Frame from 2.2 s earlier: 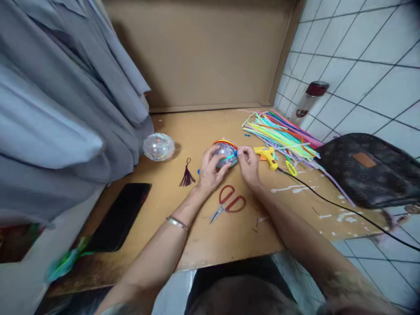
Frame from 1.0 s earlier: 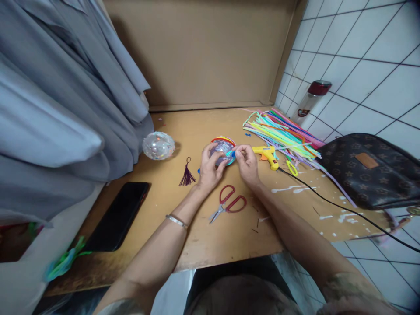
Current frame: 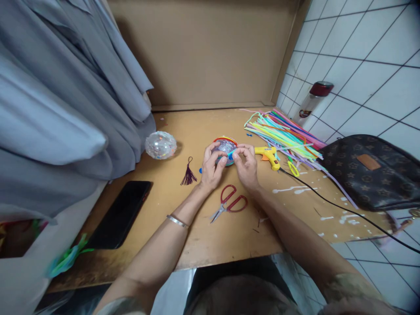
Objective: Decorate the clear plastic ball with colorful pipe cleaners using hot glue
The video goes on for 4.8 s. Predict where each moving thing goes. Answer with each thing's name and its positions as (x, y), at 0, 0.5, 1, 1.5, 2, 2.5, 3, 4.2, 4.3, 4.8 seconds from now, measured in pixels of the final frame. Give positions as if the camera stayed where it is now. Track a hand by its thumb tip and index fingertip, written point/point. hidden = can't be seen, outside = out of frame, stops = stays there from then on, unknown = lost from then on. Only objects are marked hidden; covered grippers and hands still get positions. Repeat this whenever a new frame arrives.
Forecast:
yellow hot glue gun: (269, 155) (269, 155) (269, 155) (269, 155) (267, 152) (277, 143) (261, 149) (256, 152) stops
blue pipe cleaner coil: (231, 156) (228, 156) (231, 155) (228, 161) (223, 157) (225, 158) (224, 156) (227, 156) stops
left hand: (226, 159)/(227, 157) (227, 159)/(226, 158) (224, 158)/(223, 161) (227, 156)/(222, 168) (226, 155)/(223, 160) (229, 158)/(226, 162) stops
right hand: (234, 153)/(233, 156) (230, 157)/(229, 158) (236, 154)/(234, 155) (233, 161)/(230, 159) (263, 155)/(274, 155) (273, 148)/(280, 150) (256, 156)/(263, 150) (255, 159)/(259, 154) stops

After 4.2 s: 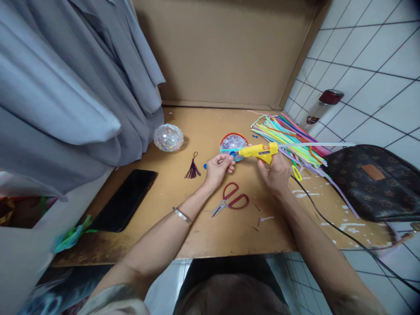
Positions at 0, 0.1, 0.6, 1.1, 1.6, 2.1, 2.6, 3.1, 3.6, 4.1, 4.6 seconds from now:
yellow hot glue gun: (262, 152) (262, 152) (263, 152) (262, 152) (272, 148) (279, 153) (283, 159) stops
blue pipe cleaner coil: (233, 154) (233, 154) (233, 155) (233, 155) (233, 154) (239, 160) (239, 159) (242, 163) (242, 164) (252, 157) (250, 145)
left hand: (237, 156)/(232, 160) (237, 156)/(232, 160) (237, 156)/(231, 160) (236, 156)/(231, 160) (236, 156)/(231, 160) (241, 162)/(235, 166) (241, 163)/(235, 166) (244, 166)/(236, 169) (245, 168)/(237, 170) (231, 146)/(225, 147) (242, 162)/(233, 140)
right hand: (260, 159)/(264, 155) (260, 159)/(264, 155) (260, 159)/(265, 155) (261, 159)/(265, 155) (266, 156)/(271, 152) (277, 157)/(283, 157) (252, 161)/(247, 161) (247, 168)/(241, 168) (247, 168)/(241, 168) (256, 159)/(253, 162) (253, 148)/(253, 149)

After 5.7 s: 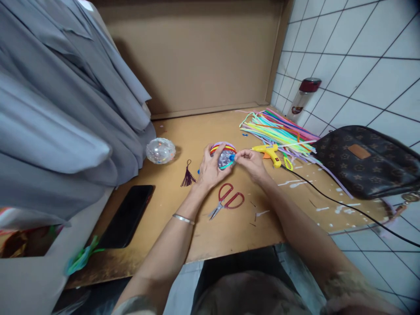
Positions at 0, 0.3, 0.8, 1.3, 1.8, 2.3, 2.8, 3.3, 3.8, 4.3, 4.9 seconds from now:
left hand: (232, 167)/(224, 145) (230, 167)/(224, 145) (230, 167)/(225, 145) (230, 167)/(225, 145) (231, 167)/(225, 145) (230, 167)/(225, 145) (231, 166)/(226, 145) (230, 165)/(227, 145) (230, 165)/(226, 144) (233, 164)/(220, 140) (235, 168)/(215, 142)
right hand: (235, 159)/(236, 159) (235, 160)/(235, 160) (234, 160)/(233, 161) (233, 160)/(233, 161) (232, 160)/(233, 161) (231, 160)/(234, 161) (231, 159)/(234, 160) (232, 159)/(234, 161) (231, 159)/(236, 161) (231, 155)/(237, 159) (241, 148)/(238, 149)

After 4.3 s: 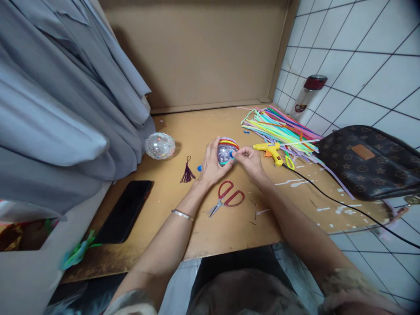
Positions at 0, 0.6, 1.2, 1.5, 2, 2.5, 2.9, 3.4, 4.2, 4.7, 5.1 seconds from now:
yellow hot glue gun: (272, 151) (272, 151) (272, 151) (272, 151) (272, 151) (272, 151) (269, 149) (275, 142) (265, 142) (256, 147) (253, 148)
blue pipe cleaner coil: (199, 168) (199, 168) (199, 168) (200, 168) (201, 168) (201, 160) (201, 153) (202, 154) (208, 151) (213, 152) (216, 154)
left hand: (234, 161)/(221, 137) (235, 166)/(216, 138) (224, 163)/(218, 141) (217, 160)/(215, 141) (203, 167)/(199, 166) (205, 163)/(201, 164) (208, 152)/(201, 153) (205, 146)/(202, 155) (215, 150)/(211, 153) (221, 155)/(216, 159) (223, 156)/(217, 161)
right hand: (232, 152)/(238, 157) (243, 145)/(240, 146) (242, 149)/(241, 147) (242, 149)/(241, 148) (243, 148)/(242, 148) (257, 149)/(259, 141) (266, 152)/(278, 151) (271, 148)/(280, 147) (256, 147)/(264, 148) (250, 152)/(256, 150) (248, 155)/(252, 151)

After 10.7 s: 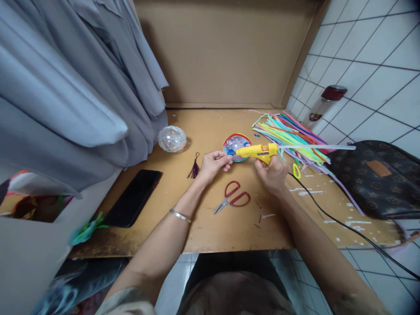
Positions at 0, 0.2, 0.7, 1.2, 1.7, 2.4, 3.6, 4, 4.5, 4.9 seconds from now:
yellow hot glue gun: (261, 152) (262, 152) (263, 152) (262, 151) (263, 152) (262, 152) (273, 153) stops
blue pipe cleaner coil: (231, 152) (231, 153) (231, 152) (231, 153) (231, 152) (230, 152) (232, 153) (236, 158) (239, 164) (246, 156)
left hand: (236, 157)/(228, 158) (235, 157)/(228, 158) (235, 157)/(228, 159) (235, 157)/(228, 158) (235, 157)/(228, 158) (235, 157)/(228, 158) (234, 156)/(230, 160) (235, 161)/(231, 164) (239, 166)/(234, 168) (229, 152)/(222, 152)
right hand: (259, 160)/(261, 156) (260, 159)/(262, 156) (260, 159)/(263, 158) (260, 159)/(263, 157) (260, 159)/(263, 157) (261, 159)/(263, 157) (275, 156)/(277, 156) (244, 161)/(240, 158) (243, 164)/(239, 165) (248, 158)/(248, 161)

